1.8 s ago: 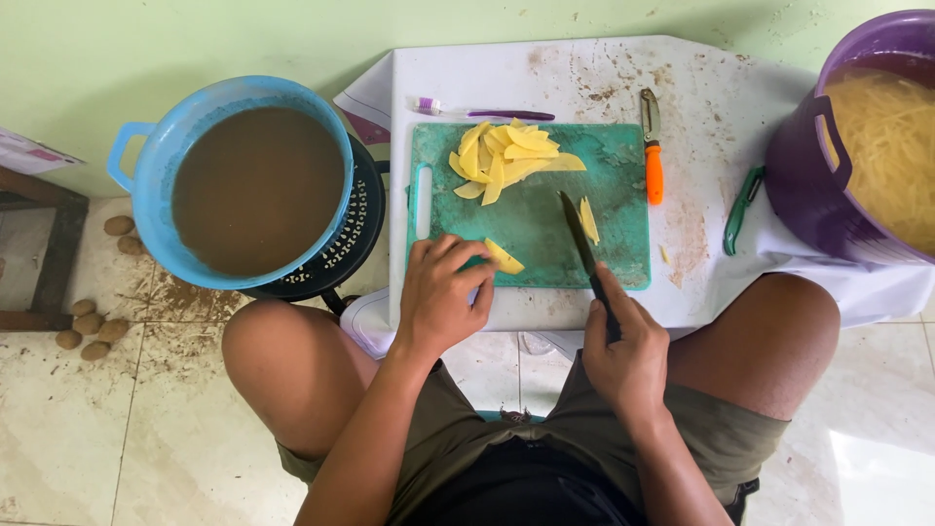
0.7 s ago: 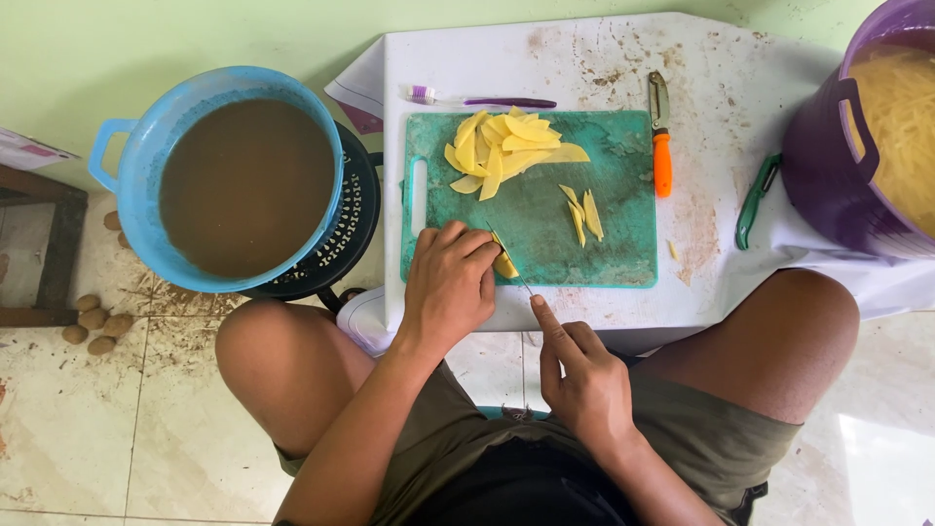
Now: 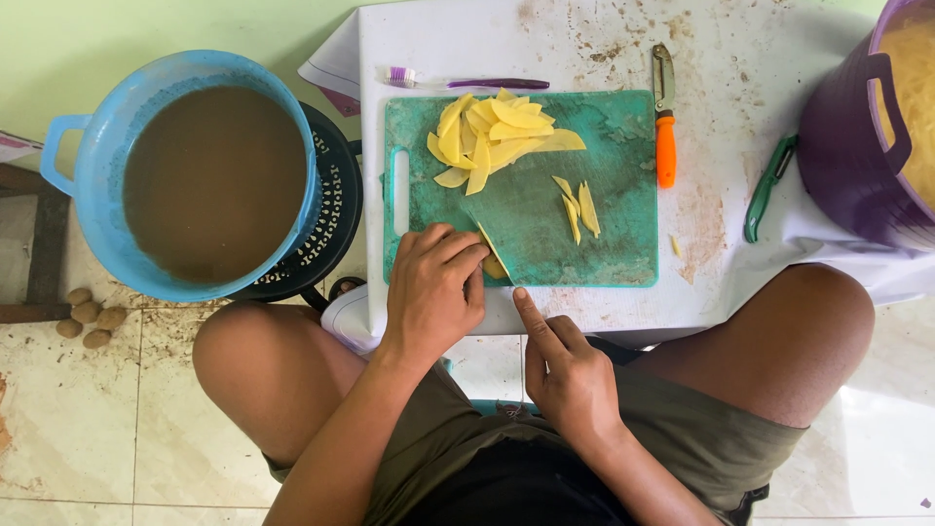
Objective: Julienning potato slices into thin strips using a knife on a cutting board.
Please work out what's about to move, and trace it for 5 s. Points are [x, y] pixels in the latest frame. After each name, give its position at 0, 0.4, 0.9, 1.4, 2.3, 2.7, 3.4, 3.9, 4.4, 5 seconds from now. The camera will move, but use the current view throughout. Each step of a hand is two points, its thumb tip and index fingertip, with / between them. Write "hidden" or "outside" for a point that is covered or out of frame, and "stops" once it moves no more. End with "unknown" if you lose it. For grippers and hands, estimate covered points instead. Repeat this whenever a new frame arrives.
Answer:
black-handled kitchen knife: [514, 286] [527, 297] [542, 278] [519, 292] [512, 289] [521, 297] stops
right hand: [541, 341]/[521, 291] [554, 354]/[537, 308] [564, 327]/[551, 281] [545, 344]/[526, 299] [539, 343]/[519, 293] [548, 352]/[531, 308] [542, 346]/[525, 302] stops

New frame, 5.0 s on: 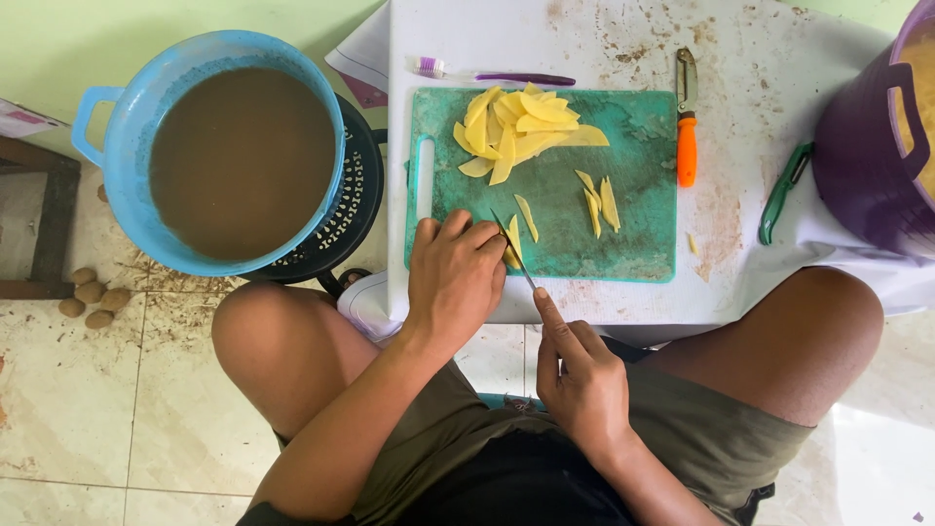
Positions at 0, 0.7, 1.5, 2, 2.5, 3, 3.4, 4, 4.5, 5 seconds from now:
black-handled kitchen knife: [532, 283] [530, 280] [540, 281] [535, 283] [531, 283] [527, 275] [556, 276] [530, 281] stops
right hand: [553, 336]/[542, 291] [554, 335]/[535, 285] [562, 333]/[548, 288] [556, 336]/[542, 288] [556, 339]/[539, 289] [549, 330]/[534, 280] [573, 328]/[561, 281] [556, 339]/[537, 288] stops

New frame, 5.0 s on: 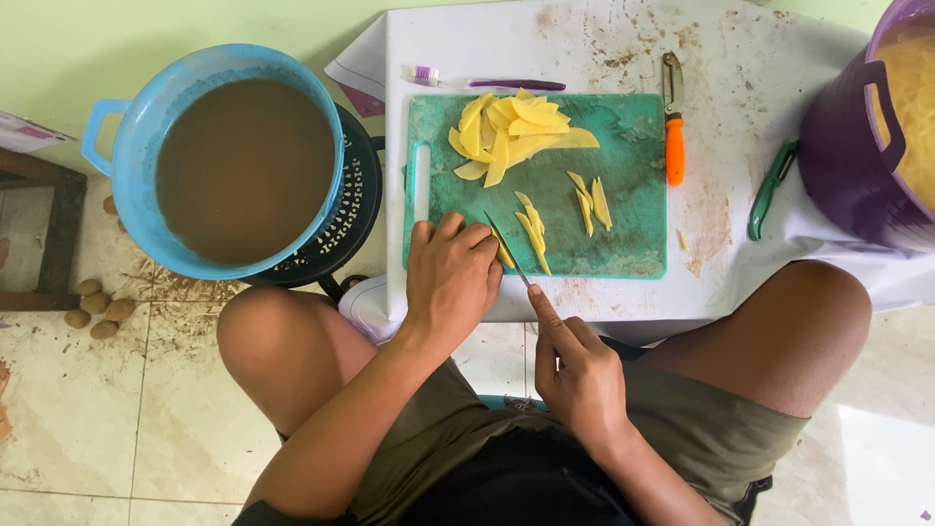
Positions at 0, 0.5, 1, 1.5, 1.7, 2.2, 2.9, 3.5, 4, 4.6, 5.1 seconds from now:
black-handled kitchen knife: [527, 283] [519, 277] [549, 275] [524, 281] [524, 281] [519, 277] [553, 279] [523, 281] [517, 275] [529, 281] [519, 281]
right hand: [550, 332]/[534, 289] [547, 328]/[527, 281] [569, 324]/[556, 280] [552, 332]/[531, 285] [551, 330]/[530, 286] [549, 322]/[520, 278] [574, 325]/[561, 283] [550, 329]/[529, 284] [545, 320]/[517, 275] [557, 320]/[532, 279] [546, 321]/[521, 281]

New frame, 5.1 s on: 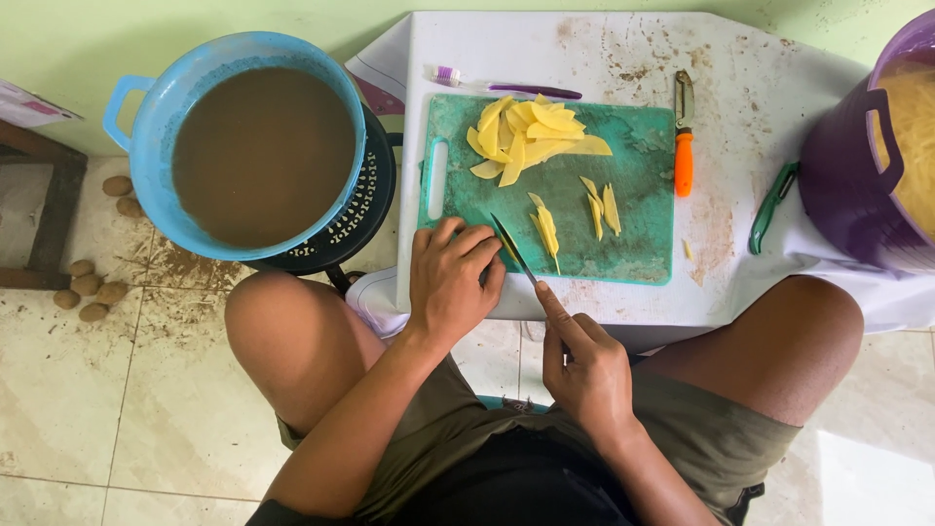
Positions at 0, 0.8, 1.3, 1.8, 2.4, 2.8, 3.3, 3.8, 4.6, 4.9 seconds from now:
black-handled kitchen knife: [535, 282] [566, 281] [571, 272] [571, 275] [541, 292] [587, 263] [620, 260] [619, 258] [617, 257] [605, 260]
yellow potato slice: hidden hidden hidden hidden hidden hidden hidden [499, 161] [523, 200] [518, 238]
bunch of thin potato strips: [545, 228] [543, 221] [539, 220] [535, 218] [554, 220] [573, 207] [602, 201] stops
left hand: [493, 248]/[501, 246] [497, 250]/[499, 242] [533, 269]/[529, 233] [554, 276]/[542, 228] [491, 229]/[490, 188] [507, 229]/[499, 199] [516, 196]/[493, 183] [512, 180]/[505, 177] [510, 200]/[511, 192] [509, 233]/[513, 209]
right hand: [559, 323]/[538, 281] [589, 332]/[577, 287] [587, 303]/[561, 275] [588, 303]/[560, 278] [558, 334]/[560, 288] [605, 299]/[597, 260] [628, 297]/[635, 258] [625, 295]/[633, 258] [625, 294]/[633, 257] [618, 301]/[622, 262]

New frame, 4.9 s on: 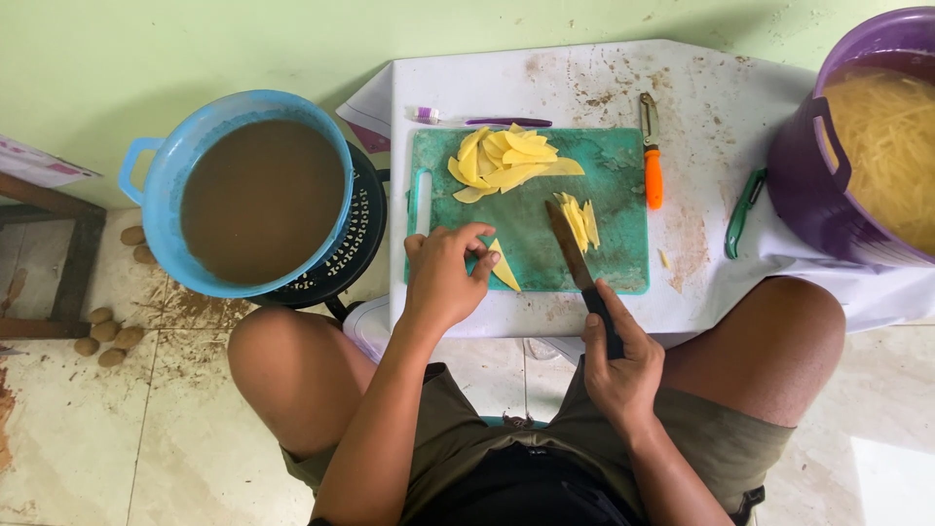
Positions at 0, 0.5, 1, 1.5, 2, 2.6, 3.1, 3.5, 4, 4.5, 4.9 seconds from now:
black-handled kitchen knife: [583, 279] [539, 297] [522, 297] [521, 298] [518, 288] [561, 281] [521, 300] stops
left hand: [493, 260]/[495, 238] [495, 266]/[497, 262] [490, 266]/[497, 260] [488, 266]/[494, 261] [489, 266]/[495, 268] stops
right hand: [599, 317]/[598, 279] [554, 347]/[550, 297] [539, 353]/[532, 302] [539, 359]/[532, 304] [534, 342]/[519, 290] [575, 339]/[569, 284] [540, 359]/[531, 304] [536, 359]/[529, 304] [539, 347]/[523, 296] [538, 357]/[530, 304] [533, 359]/[526, 304]

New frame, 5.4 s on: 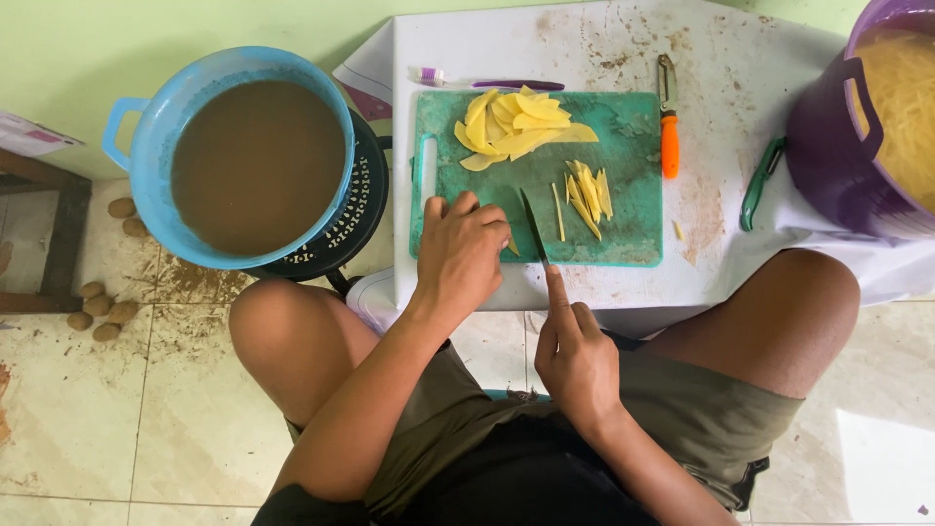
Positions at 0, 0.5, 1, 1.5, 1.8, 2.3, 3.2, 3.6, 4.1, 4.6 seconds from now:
black-handled kitchen knife: [546, 263] [524, 268] [526, 264] [527, 270] [525, 272] [544, 259] [535, 257] [525, 270] [520, 269] [539, 270]
right hand: [560, 316]/[550, 263] [541, 326]/[528, 273] [541, 319]/[530, 265] [540, 330]/[537, 276] [539, 335]/[536, 276] [556, 314]/[548, 260] [548, 313]/[539, 260] [542, 321]/[528, 270] [539, 324]/[524, 270] [556, 333]/[550, 275]

